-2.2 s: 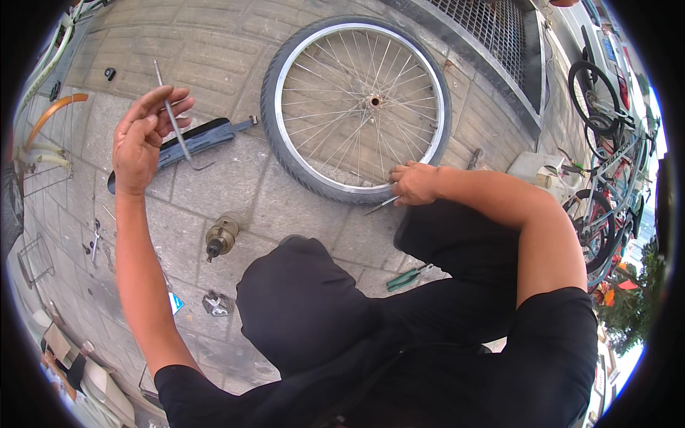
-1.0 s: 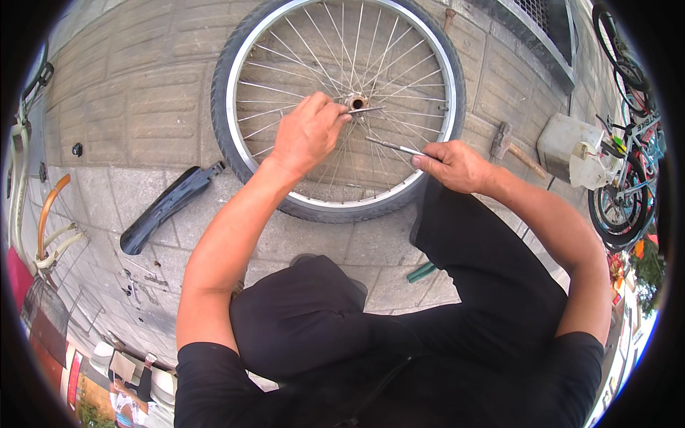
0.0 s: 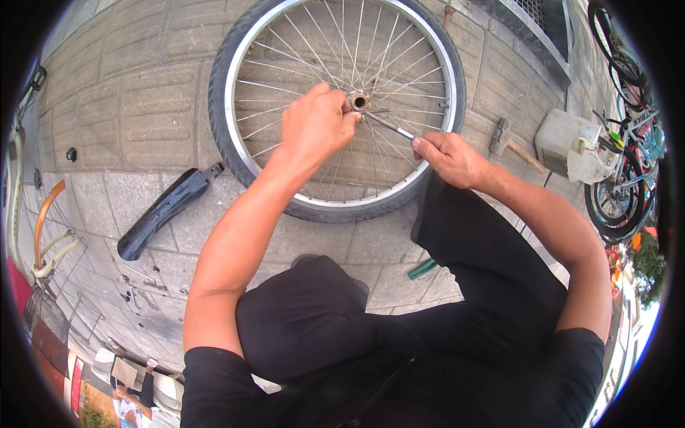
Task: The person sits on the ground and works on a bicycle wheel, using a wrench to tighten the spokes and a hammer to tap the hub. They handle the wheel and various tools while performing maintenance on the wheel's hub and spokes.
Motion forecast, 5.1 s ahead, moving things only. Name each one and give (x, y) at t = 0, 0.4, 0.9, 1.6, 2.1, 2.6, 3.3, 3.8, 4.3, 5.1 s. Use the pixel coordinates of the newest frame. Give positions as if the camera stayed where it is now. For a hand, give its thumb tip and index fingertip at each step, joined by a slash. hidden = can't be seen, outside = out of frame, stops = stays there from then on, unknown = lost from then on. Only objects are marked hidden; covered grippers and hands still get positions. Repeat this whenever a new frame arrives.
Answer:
bent metal rod: (362, 112) (365, 112) (364, 115) (365, 116) (344, 125) (303, 145) (158, 256) (179, 273) stops
steel chisel tool: (396, 128) (391, 128) (388, 134) (374, 134) (361, 192) (342, 225) (381, 222) (313, 222) (333, 146) (426, 127)
straight silver rod: hidden hidden hidden hidden (146, 284) (146, 284) (146, 284) (144, 288) (129, 284) (346, 137)
left hand: (357, 116)/(341, 115) (356, 120)/(341, 118) (358, 124)/(341, 124) (357, 127)/(341, 124) (338, 177)/(332, 159) (253, 256)/(253, 236) (159, 311)/(157, 306) (154, 304)/(154, 305) (135, 293)/(138, 290) (322, 156)/(319, 147)
right hand: (416, 141)/(424, 158) (408, 142)/(416, 160) (402, 149)/(406, 171) (380, 149)/(383, 176) (378, 204)/(386, 228) (364, 241)/(378, 258) (389, 230)/(399, 248) (329, 237)/(349, 251) (353, 173)/(367, 197) (434, 148)/(436, 176)

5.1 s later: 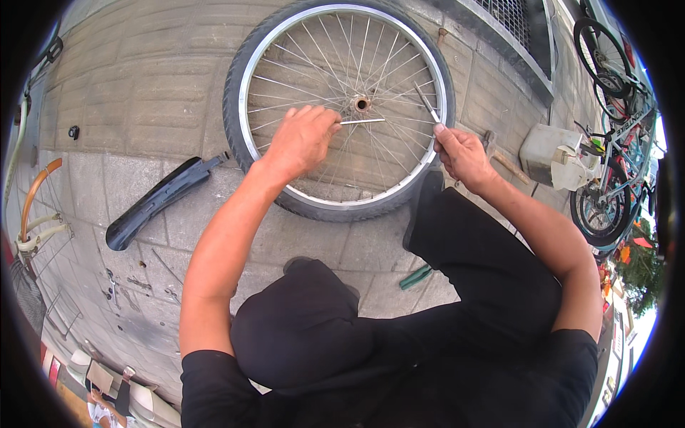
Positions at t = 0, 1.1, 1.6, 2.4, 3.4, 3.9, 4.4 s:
steel chisel tool: (430, 108) (376, 108) (370, 100) (364, 96) (365, 96) (369, 92) (366, 90)
straight silver rod: (356, 122) (357, 98) (356, 96) (353, 91) stops
left hand: (339, 129)/(337, 121) (344, 96)/(341, 94) (342, 93)/(340, 89) (341, 87)/(334, 84) stops
right hand: (438, 125)/(439, 152) (386, 121)/(383, 148) (382, 113)/(375, 135) (373, 109)/(370, 129) (372, 109)/(370, 130) (377, 105)/(374, 126) (373, 103)/(371, 126)

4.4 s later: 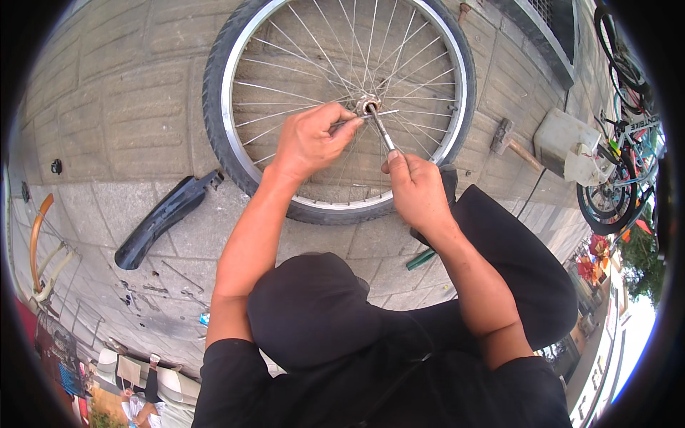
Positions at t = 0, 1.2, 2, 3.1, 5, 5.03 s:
steel chisel tool: (383, 133) (387, 133) (389, 151) (347, 242) (394, 200) (415, 197)
straight silver rod: (369, 116) (372, 117) (369, 126) (180, 269) (191, 284) (191, 284)
silver tire lever: hidden hidden hidden (224, 413) (217, 334) (217, 334)
left hand: (355, 125)/(347, 121) (364, 126)/(355, 122) (362, 142)/(356, 136) (190, 364)/(184, 354) (220, 335)/(218, 335) (217, 334)/(215, 334)
right hand: (393, 155)/(388, 174) (395, 156)/(394, 175) (398, 177)/(398, 183) (357, 260)/(360, 257) (398, 227)/(419, 212) (414, 226)/(433, 210)

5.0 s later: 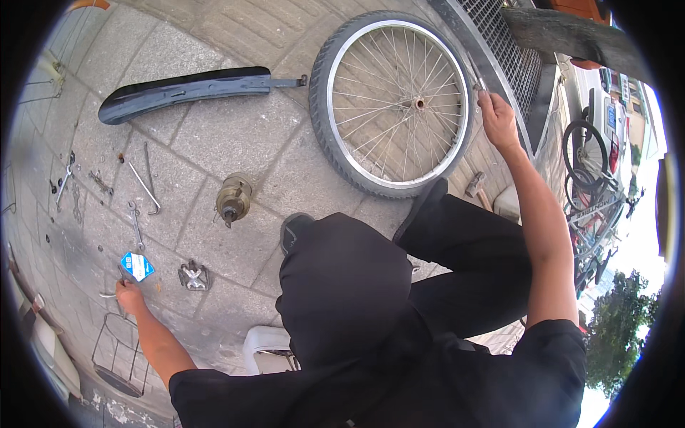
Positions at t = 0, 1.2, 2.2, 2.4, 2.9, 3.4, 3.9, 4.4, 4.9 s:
steel chisel tool: (478, 78) (455, 106) (432, 107) (432, 106) (431, 107) (430, 104) (412, 128) (412, 122) (433, 119)
silver tire lever: (122, 278) (474, 89) (463, 89) (462, 86) (459, 89) (457, 85) (437, 80) (335, 165) outside
olive cylindrical power tool: (233, 198) (233, 198) (233, 198) (233, 198) (233, 198) (233, 198) (233, 198) (291, 209) (222, 64)
left hand: (120, 282)/(116, 282) (435, 98)/(430, 92) (428, 98)/(425, 90) (427, 97)/(426, 89) (425, 99)/(423, 89) (422, 96)/(424, 81) (405, 88)/(401, 77) (319, 199)/(311, 172) (278, 43)/(253, 21)
right hand: (477, 93)/(478, 103) (453, 117)/(443, 126) (435, 119)/(423, 128) (435, 117)/(423, 127) (434, 117)/(421, 127) (432, 115)/(419, 125) (408, 141)/(408, 153) (407, 137)/(406, 154) (430, 140)/(429, 158)

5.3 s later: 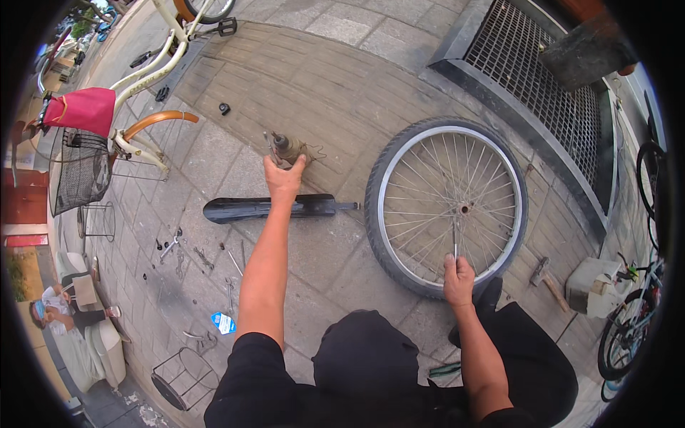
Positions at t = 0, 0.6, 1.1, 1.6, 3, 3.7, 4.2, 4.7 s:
steel chisel tool: (455, 238) (465, 235) (479, 229) (471, 222) (464, 206) stops
silver tire lever: (269, 144) (322, 188) (460, 216) (461, 207) (462, 197) (464, 194) stops
left hand: (305, 158)/(284, 156) (332, 193)/(328, 198) (452, 218)/(453, 211) (457, 209)/(453, 202) (454, 195)/(450, 192) (456, 196)/(452, 191) (457, 192)/(453, 186) (458, 191)/(454, 186)
right hand: (449, 258)/(450, 271) (460, 245)/(457, 257) (476, 241)/(467, 250) (469, 235)/(464, 242) (465, 215)/(462, 227) (472, 213)/(466, 229) (470, 209)/(466, 224) (466, 211)/(462, 225)

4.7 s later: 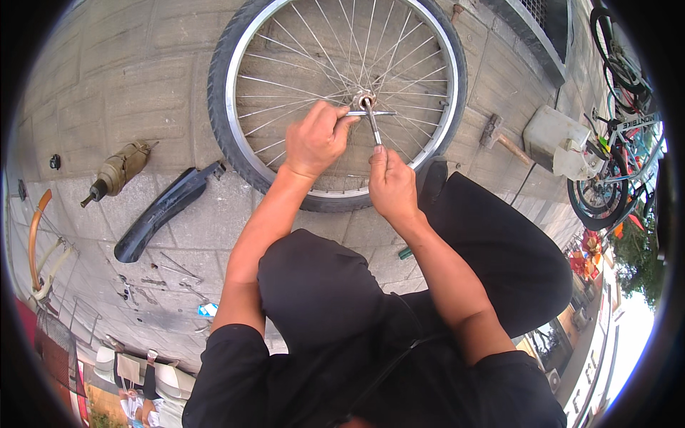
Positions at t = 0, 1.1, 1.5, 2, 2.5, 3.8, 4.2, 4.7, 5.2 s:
steel chisel tool: (375, 126) (376, 134) (365, 147) (350, 154) (350, 152) (386, 133) (374, 187) (417, 161) (414, 143)
silver tire lever: (366, 113) (356, 130) (346, 137) (332, 149) (332, 146) (347, 148) (344, 152) (334, 193) (327, 199)
left hand: (353, 119)/(343, 114) (347, 133)/(335, 128) (338, 141)/(327, 138) (328, 150)/(320, 148) (327, 149)/(321, 146) (335, 152)/(326, 145) (336, 156)/(325, 148) (325, 203)/(312, 194) (319, 203)/(310, 197)
right hand: (376, 152)/(376, 165) (380, 157)/(377, 171) (373, 169)/(367, 187) (358, 170)/(354, 187) (354, 168)/(352, 185) (392, 157)/(405, 170) (358, 202)/(376, 207) (410, 182)/(424, 171) (408, 162)/(422, 165)

